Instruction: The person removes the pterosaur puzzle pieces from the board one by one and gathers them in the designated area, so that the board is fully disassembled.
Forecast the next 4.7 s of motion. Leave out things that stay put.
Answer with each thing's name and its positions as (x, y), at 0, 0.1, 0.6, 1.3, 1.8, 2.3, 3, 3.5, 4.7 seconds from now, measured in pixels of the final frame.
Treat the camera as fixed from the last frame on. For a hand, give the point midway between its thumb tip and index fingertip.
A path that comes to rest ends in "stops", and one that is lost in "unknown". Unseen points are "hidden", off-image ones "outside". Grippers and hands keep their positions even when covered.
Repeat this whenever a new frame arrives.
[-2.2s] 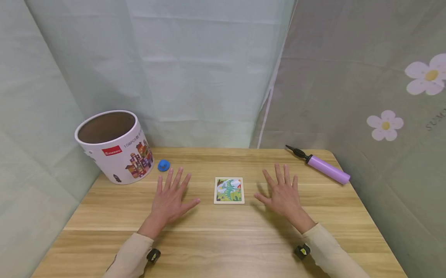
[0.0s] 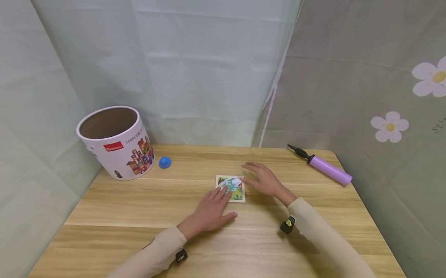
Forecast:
white puzzle corner piece with dark green patch: (222, 181) (222, 181) (222, 181) (222, 181) (222, 181) (222, 180) (222, 180) (223, 179) (247, 175)
right hand: (235, 173) (234, 172) (227, 172) (217, 176) (214, 180) (213, 181) (213, 181) (213, 179) (240, 170)

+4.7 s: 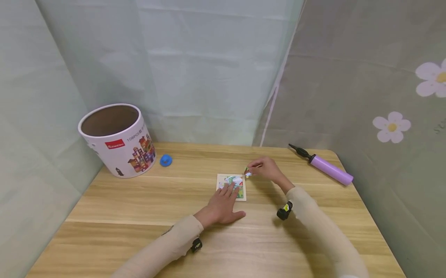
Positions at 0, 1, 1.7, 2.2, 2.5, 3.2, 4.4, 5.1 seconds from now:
white puzzle corner piece with dark green patch: (247, 174) (260, 178) stops
right hand: (241, 169) (252, 174) (252, 174) (245, 170) (235, 171) (221, 177) stops

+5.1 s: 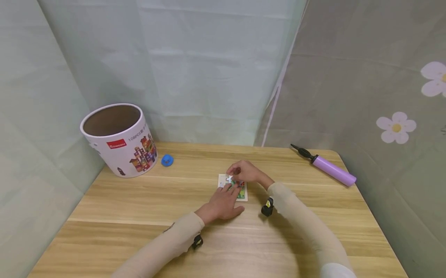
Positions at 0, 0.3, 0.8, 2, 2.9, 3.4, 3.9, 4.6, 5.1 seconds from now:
light blue and teal puzzle edge piece: (230, 178) (230, 178) (235, 175) (270, 178) stops
right hand: (222, 177) (223, 177) (230, 172) (264, 174) (265, 176) (265, 173) (251, 171) (234, 176) (230, 181)

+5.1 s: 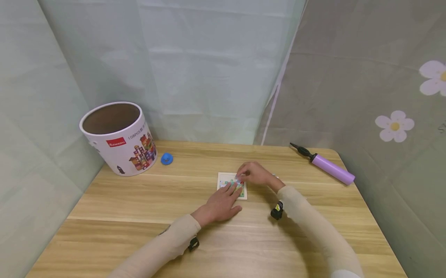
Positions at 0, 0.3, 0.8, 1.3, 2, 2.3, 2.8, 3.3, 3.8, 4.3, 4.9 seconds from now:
white puzzle corner piece with red spot: (240, 180) (240, 180) (239, 181) (243, 176) (265, 176) (274, 177) (282, 177) stops
right hand: (229, 179) (229, 181) (230, 179) (236, 171) (257, 171) (266, 172) (274, 173) (275, 174) (270, 168) (252, 168) (230, 174)

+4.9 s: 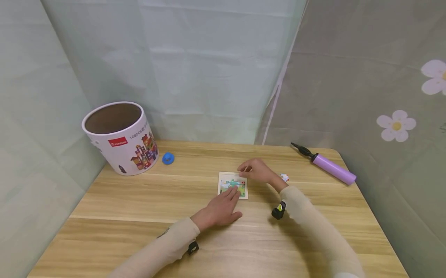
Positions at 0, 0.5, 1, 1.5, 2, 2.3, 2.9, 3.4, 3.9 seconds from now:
white and pale blue puzzle edge piece: (224, 185) (224, 185) (225, 186) (225, 185) (225, 184) (224, 184) (234, 178) (253, 177) (261, 183)
right hand: (231, 173) (220, 178) (216, 181) (215, 183) (215, 183) (215, 183) (227, 173) (244, 174) (253, 180)

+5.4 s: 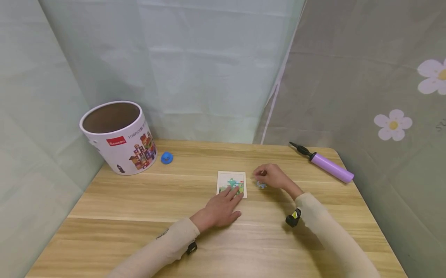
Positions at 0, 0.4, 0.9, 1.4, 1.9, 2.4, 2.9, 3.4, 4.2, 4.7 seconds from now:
teal puzzle piece with tabs: (232, 183) (232, 183) (232, 183) (232, 185) (232, 185) (232, 186) (231, 184) (240, 178) (268, 181) (273, 186)
right hand: (247, 177) (234, 176) (224, 179) (223, 181) (223, 181) (223, 181) (223, 180) (235, 172) (262, 174) (266, 180)

